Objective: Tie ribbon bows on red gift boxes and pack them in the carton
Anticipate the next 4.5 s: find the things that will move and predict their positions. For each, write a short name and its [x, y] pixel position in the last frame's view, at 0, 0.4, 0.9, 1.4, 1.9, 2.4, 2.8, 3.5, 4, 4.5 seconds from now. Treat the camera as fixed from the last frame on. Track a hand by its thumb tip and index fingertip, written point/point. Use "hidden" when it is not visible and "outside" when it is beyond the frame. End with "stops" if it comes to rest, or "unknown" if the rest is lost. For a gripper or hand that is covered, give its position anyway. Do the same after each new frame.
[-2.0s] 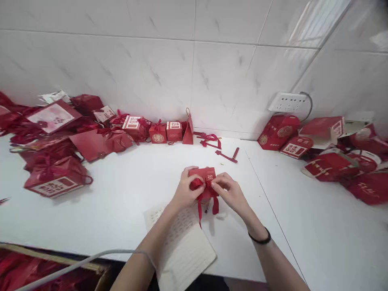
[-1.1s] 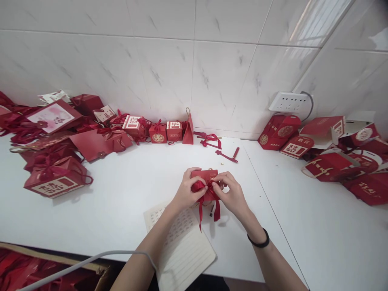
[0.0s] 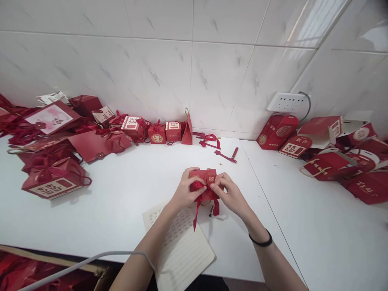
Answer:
left hand: [204, 187]/[205, 186] [204, 188]/[205, 188] [204, 189]/[204, 188] [203, 188]/[204, 187] [202, 187]/[203, 187] [202, 187]/[196, 182] [196, 186]/[196, 183] [196, 185]/[195, 188] [199, 180]/[197, 186] [197, 178]/[197, 184]
right hand: [212, 182]/[216, 192] [215, 178]/[216, 184] [216, 198]/[225, 206] [218, 205]/[229, 218] [225, 204]/[233, 212] [213, 184]/[217, 198] [213, 181]/[220, 195] [218, 180]/[219, 190] [219, 181]/[222, 191] [220, 179]/[223, 190]

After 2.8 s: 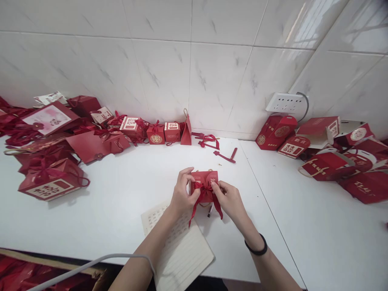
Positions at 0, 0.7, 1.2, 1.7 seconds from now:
left hand: [195, 187]/[195, 183] [195, 186]/[194, 188] [198, 180]/[196, 187] [196, 178]/[196, 184]

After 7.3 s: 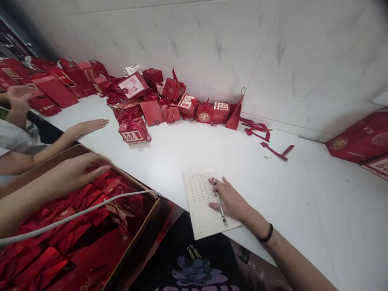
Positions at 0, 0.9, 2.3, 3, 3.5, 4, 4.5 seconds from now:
clear pen with black cap: [219, 202] [263, 163] [228, 174] [230, 172] [264, 160] [255, 162] [251, 164]
lined notepad with handwriting: [209, 204] [215, 176] stops
right hand: [211, 201]/[214, 195] [247, 151]/[249, 157] [211, 171]/[219, 178] [214, 169]/[223, 176] [249, 146]/[243, 154] [243, 149]/[239, 157] [239, 151]/[237, 158]

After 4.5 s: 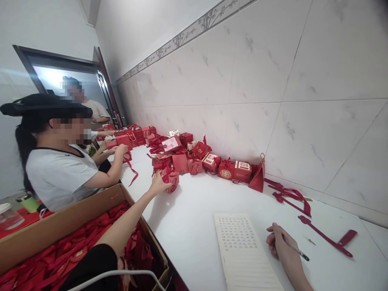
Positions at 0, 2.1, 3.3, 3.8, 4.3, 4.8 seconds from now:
clear pen with black cap: [291, 246] [299, 267] [259, 250] [261, 250] [279, 246] [293, 254]
left hand: [171, 183]/[163, 171] [132, 188]/[132, 175] [236, 207]/[241, 209] [236, 208]/[241, 209] [236, 208]/[241, 210] [188, 166]/[181, 159]
right hand: [270, 221]/[270, 232] [271, 235]/[270, 246] [239, 240]/[250, 254] [241, 241]/[253, 254] [257, 230]/[266, 248] [270, 225]/[266, 236]

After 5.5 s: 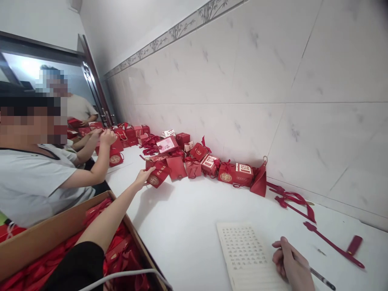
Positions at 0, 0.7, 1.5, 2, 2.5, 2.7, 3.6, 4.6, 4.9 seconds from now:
red gift box with round gold emblem: [124, 193] [51, 241] [82, 233] hidden hidden hidden hidden hidden hidden
clear pen with black cap: [306, 268] [293, 263] [292, 272] [292, 279] [284, 270] [282, 268] [282, 271] [297, 264] [301, 262]
right hand: [277, 234]/[274, 247] [277, 243]/[275, 254] unknown

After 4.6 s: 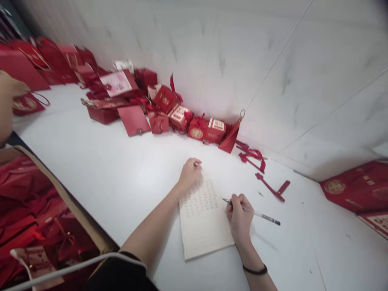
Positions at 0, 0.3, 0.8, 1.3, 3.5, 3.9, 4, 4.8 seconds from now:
clear pen with black cap: [238, 207] [242, 206] [238, 204] [234, 202] [239, 207] [252, 215] [249, 219] [230, 211]
left hand: [196, 166]/[200, 162] [172, 149]/[167, 141] [166, 112]/[152, 98] [174, 100]/[161, 82] unknown

